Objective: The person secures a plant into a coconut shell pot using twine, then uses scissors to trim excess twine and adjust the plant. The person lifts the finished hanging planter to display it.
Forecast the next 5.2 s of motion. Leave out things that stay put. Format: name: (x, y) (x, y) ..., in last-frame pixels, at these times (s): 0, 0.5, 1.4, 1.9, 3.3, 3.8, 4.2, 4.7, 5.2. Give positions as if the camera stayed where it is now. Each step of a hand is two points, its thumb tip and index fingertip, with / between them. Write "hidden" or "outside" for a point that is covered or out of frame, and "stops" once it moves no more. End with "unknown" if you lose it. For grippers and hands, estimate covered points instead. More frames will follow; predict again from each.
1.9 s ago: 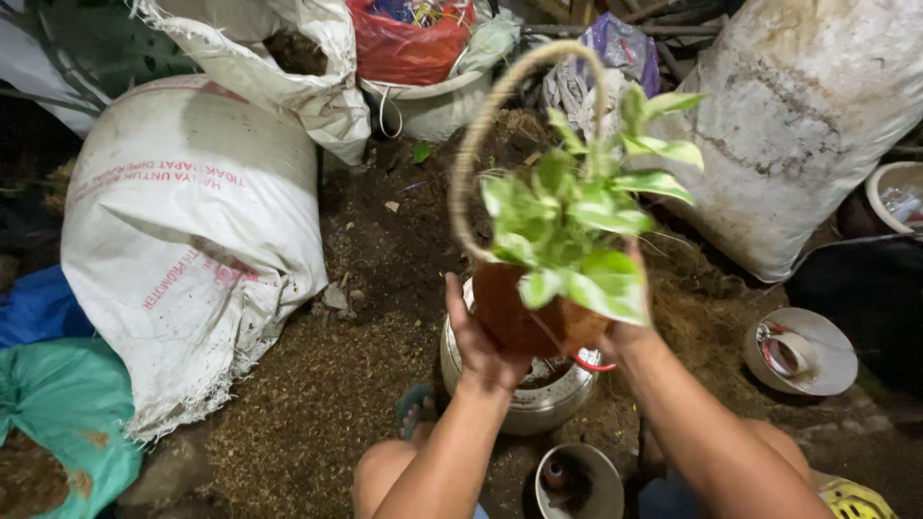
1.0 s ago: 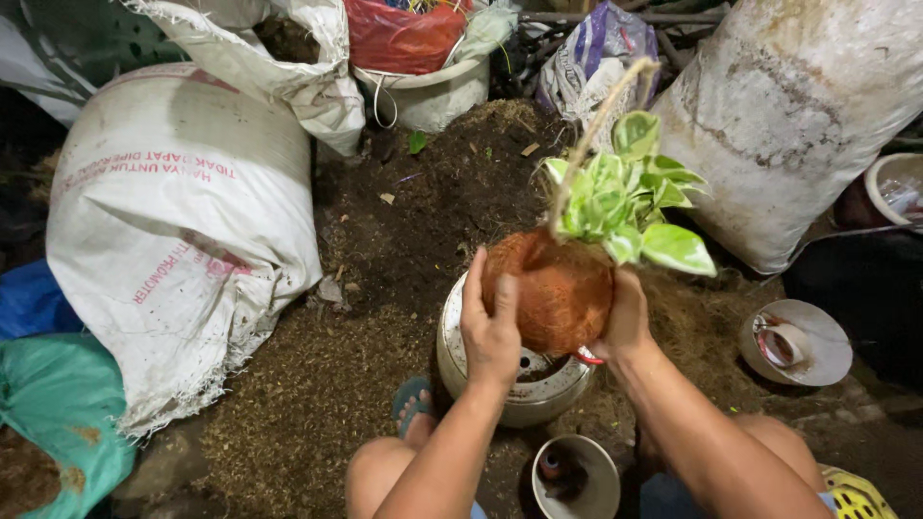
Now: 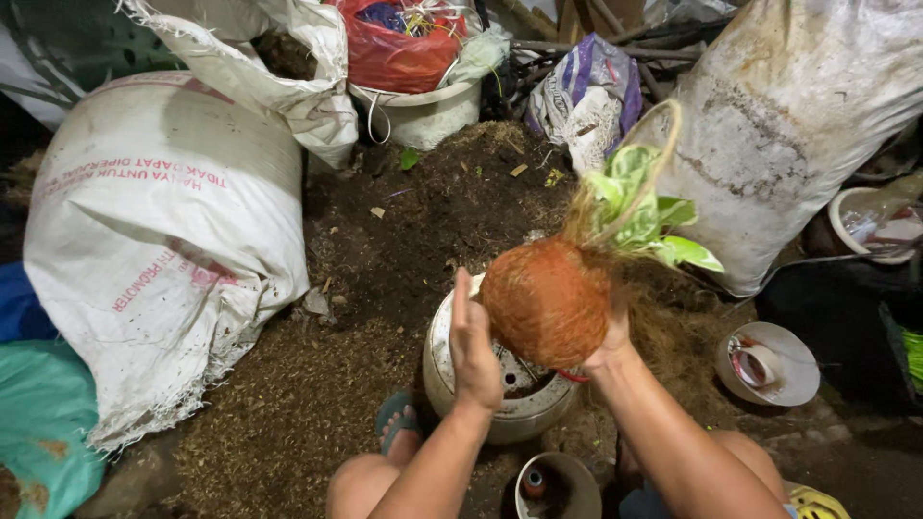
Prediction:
coconut fiber planter with variegated plant and twine loop: (557, 285) (560, 289) (558, 317) (555, 328) (527, 405) (409, 441) (409, 425) (403, 414) (402, 423)
red-handled scissors: (567, 373) (567, 373) (567, 373) (567, 373) (567, 373) (567, 373) (567, 373) (567, 373) (549, 342)
left hand: (476, 308)/(462, 272) (431, 303)/(493, 280) (486, 301)/(488, 282) (545, 328)/(486, 276) unknown
right hand: (609, 272)/(547, 261) (617, 266)/(560, 260) (600, 271)/(556, 275) (577, 279)/(539, 284) (372, 437)/(338, 451) (437, 377)/(411, 378) outside outside (567, 355)/(574, 335)

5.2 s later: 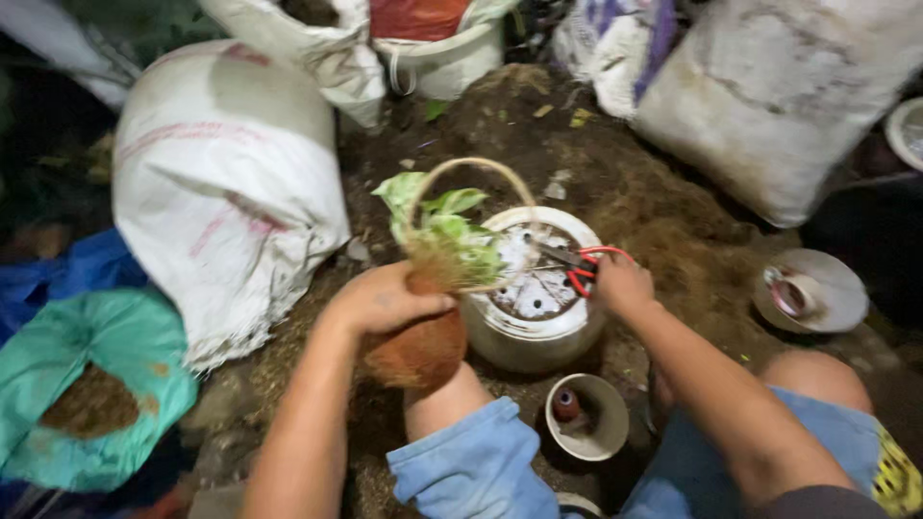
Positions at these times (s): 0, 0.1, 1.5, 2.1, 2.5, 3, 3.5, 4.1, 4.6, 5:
coconut fiber planter with variegated plant and twine loop: (427, 324) (429, 327) (468, 304) (468, 302) (465, 305) (470, 304) (468, 305) (475, 298) stops
red-handled scissors: (574, 264) (578, 268) (561, 341) (555, 334) (558, 340) (565, 331) (561, 328) (556, 333) (555, 331) (558, 325)
left hand: (447, 309)/(433, 278) (452, 313)/(414, 270) (496, 293)/(463, 278) (493, 291)/(476, 276) (492, 291)/(465, 251) (496, 293)/(477, 269) (496, 298)/(473, 275) (493, 258)/(478, 263) (487, 268)/(475, 255) (491, 274)/(481, 258)
right hand: (596, 283)/(603, 264) (599, 288)/(607, 269) (566, 343)/(561, 376) (543, 367)/(569, 344) (547, 370)/(578, 348) (555, 362)/(588, 332) (552, 357)/(582, 330) (551, 354)/(557, 357) (550, 358)/(562, 354) (551, 352)/(568, 342)

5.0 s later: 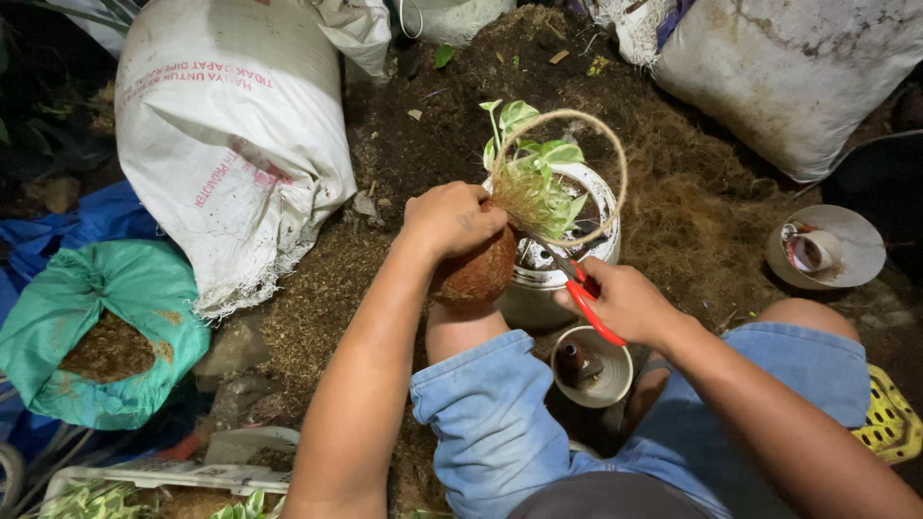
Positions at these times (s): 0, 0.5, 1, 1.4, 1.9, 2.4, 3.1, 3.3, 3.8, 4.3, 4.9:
coconut fiber planter with variegated plant and twine loop: (483, 248) (484, 249) (496, 257) (498, 255) (494, 255) (498, 253) (494, 254) (496, 254) (498, 256) (497, 256) (504, 265)
red-handled scissors: (568, 272) (571, 274) (569, 268) (573, 260) (592, 280) (585, 281) (584, 288) (580, 283) (574, 272) stops
left hand: (500, 219)/(489, 204) (500, 221)/(489, 205) (511, 228)/(486, 224) (511, 227)/(484, 220) (508, 224)/(484, 213) (509, 226)/(485, 211) (502, 225)/(482, 215) (505, 227)/(488, 212) (511, 231)/(494, 211) (509, 231)/(490, 217) (515, 232)/(493, 221)
right hand: (561, 299)/(578, 291) (563, 299)/(583, 297) (560, 297)/(592, 290) (571, 279)/(583, 290) (595, 299)/(593, 314) (575, 303)/(588, 297) (575, 317)/(600, 299) (569, 310)/(598, 289) (563, 301)/(588, 278) (568, 300)/(596, 280) (563, 302)/(595, 272)

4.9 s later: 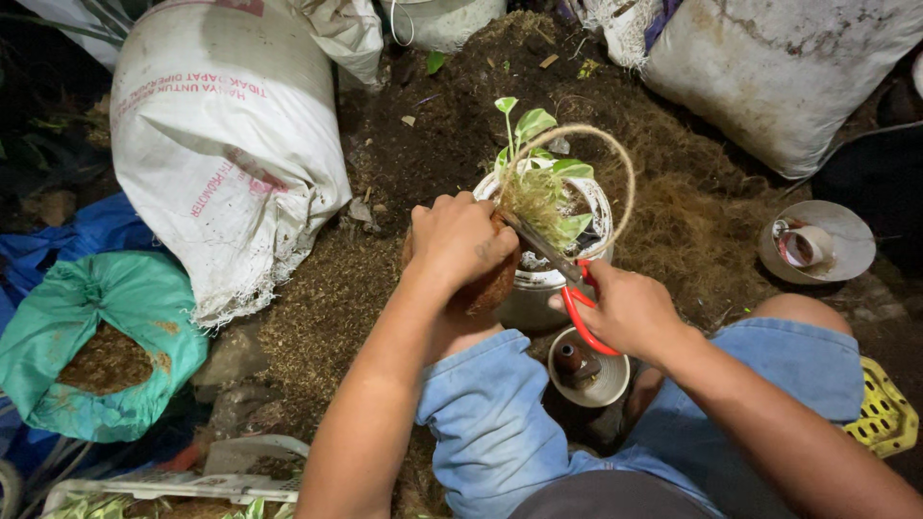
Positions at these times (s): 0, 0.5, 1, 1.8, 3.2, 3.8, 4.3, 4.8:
coconut fiber planter with variegated plant and twine loop: (498, 268) (498, 271) (498, 271) (507, 230) (451, 265) (445, 275) (458, 275) (454, 276)
red-handled scissors: (568, 271) (569, 271) (569, 269) (535, 194) (767, 103) (559, 303) (539, 286) (543, 276)
left hand: (508, 235)/(486, 225) (512, 233)/(486, 225) (511, 235)/(486, 227) (510, 240)/(492, 229) (453, 244)/(431, 221) (456, 260)/(428, 233) (469, 262)/(437, 238) (471, 261)/(437, 239)
right hand: (558, 304)/(589, 273) (559, 302)/(595, 279) (558, 299)/(594, 275) (547, 232)/(561, 184) (722, 161)/(756, 134) (560, 335)/(572, 292) (529, 316)/(553, 277) (539, 303)/(559, 270)

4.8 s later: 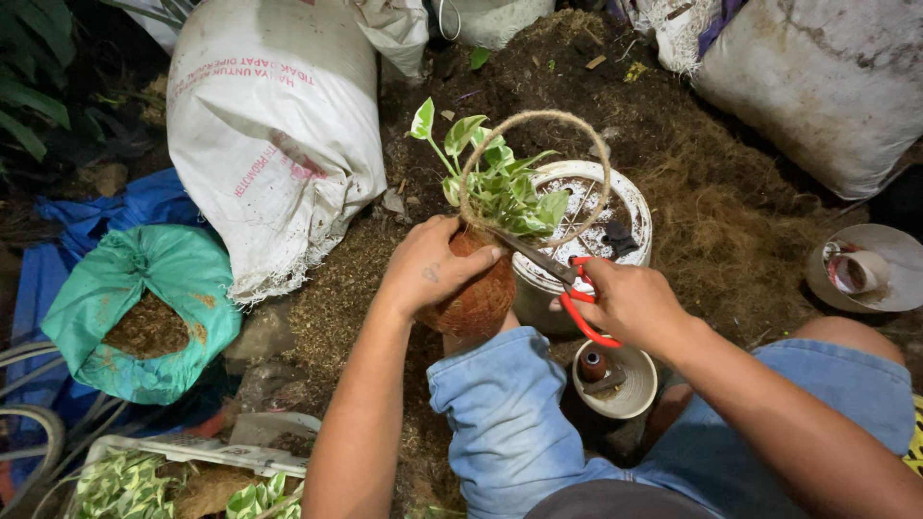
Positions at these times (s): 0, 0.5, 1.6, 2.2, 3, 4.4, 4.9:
coconut fiber planter with variegated plant and twine loop: (479, 270) (483, 270) (496, 260) (494, 265) (489, 261) (490, 248) (492, 248)
red-handled scissors: (567, 277) (567, 273) (566, 254) (571, 253) (580, 283) (558, 278) (550, 265)
left hand: (496, 255)/(464, 232) (506, 257)/(471, 230) (512, 248)/(488, 217) (513, 243)/(487, 225) (499, 252)/(478, 209) (481, 259)/(462, 210) (506, 269)/(488, 220)
right hand: (561, 303)/(583, 272) (558, 303)/(584, 266) (556, 283)/(590, 253) (567, 282)/(597, 251) (572, 295)/(578, 311) (536, 285)/(542, 284) (531, 259)/(517, 271)

